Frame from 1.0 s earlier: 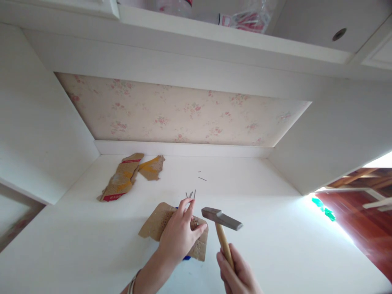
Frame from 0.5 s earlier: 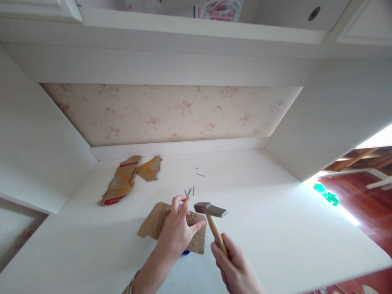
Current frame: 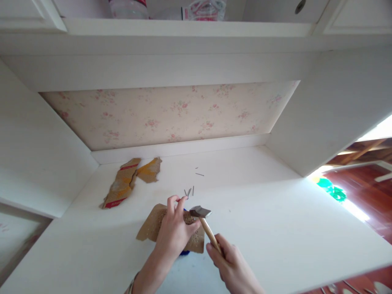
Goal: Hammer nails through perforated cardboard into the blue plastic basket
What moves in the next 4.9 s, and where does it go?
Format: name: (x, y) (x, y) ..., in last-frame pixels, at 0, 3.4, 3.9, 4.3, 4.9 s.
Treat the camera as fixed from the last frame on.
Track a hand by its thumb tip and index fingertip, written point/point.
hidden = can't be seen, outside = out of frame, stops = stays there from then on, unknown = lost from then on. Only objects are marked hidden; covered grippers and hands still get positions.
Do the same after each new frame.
wooden-handled hammer: (208, 229) hidden hidden hidden (220, 225)
left hand: (195, 217)/(188, 199) (147, 235)/(152, 233) (151, 235)/(157, 234) (154, 236)/(160, 233) (158, 233)/(164, 233)

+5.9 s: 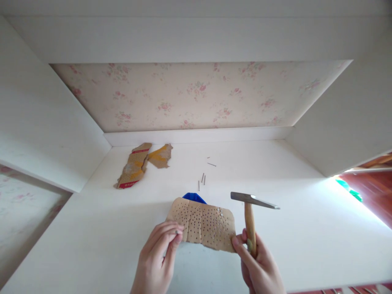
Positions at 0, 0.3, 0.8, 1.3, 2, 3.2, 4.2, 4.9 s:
wooden-handled hammer: (250, 221) (252, 226) (242, 222) (244, 223) (250, 223) (244, 235) (244, 209) (247, 213)
perforated cardboard sheet: (202, 224) (203, 231) (197, 231) (200, 231) (197, 233) stops
thin metal nail: (181, 231) (183, 239) (175, 242) (203, 224) (221, 214) stops
left hand: (177, 236)/(183, 238) (179, 244)/(184, 246) (171, 249)/(176, 247) (204, 228)/(209, 230) (220, 214)/(220, 214) (217, 216)/(225, 221) stops
right hand: (235, 234)/(241, 243) (238, 241)/(243, 249) (232, 237)/(236, 244) (234, 235)/(235, 242) (240, 236)/(243, 245) (241, 244)/(243, 262) (232, 218)/(234, 224) (235, 219)/(242, 230)

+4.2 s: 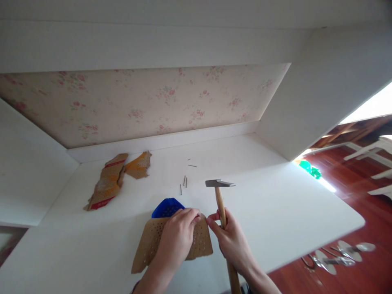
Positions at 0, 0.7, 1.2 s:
wooden-handled hammer: (220, 205) (222, 209) (222, 235)
left hand: (197, 217)/(202, 219) (197, 218)/(202, 222) (195, 220)/(198, 230)
right hand: (210, 217)/(213, 222) (212, 217)/(219, 227) (219, 245)/(227, 261)

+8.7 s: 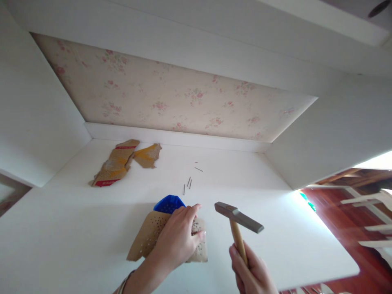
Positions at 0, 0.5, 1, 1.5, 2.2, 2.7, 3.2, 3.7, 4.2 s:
wooden-handled hammer: hidden (232, 222) (237, 234) (246, 243) (228, 233) (223, 223) (218, 219) stops
thin metal nail: (184, 189) (184, 189) (184, 189) (187, 187) (187, 186) (207, 209) (208, 216) (206, 215) (209, 218)
left hand: (200, 232)/(202, 207) (205, 226)/(204, 220) (191, 183)/(183, 190) (189, 193)/(179, 189) (183, 186)/(178, 190) (205, 210)/(207, 213) (206, 217)/(207, 219) (205, 215)/(208, 216) (207, 222)/(215, 220)

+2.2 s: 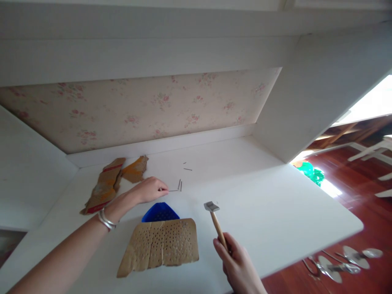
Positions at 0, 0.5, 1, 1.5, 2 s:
wooden-handled hammer: (217, 225) (209, 217) (204, 215) stops
thin metal nail: (172, 190) (182, 210) (189, 215) (188, 215) (190, 217)
left hand: (168, 191)/(165, 197) (181, 211)/(185, 213) (187, 217)/(189, 218) (187, 215)/(191, 215) (190, 221)/(196, 217)
right hand: (215, 238)/(218, 252) (202, 229)/(204, 241) (194, 232)/(199, 235) stops

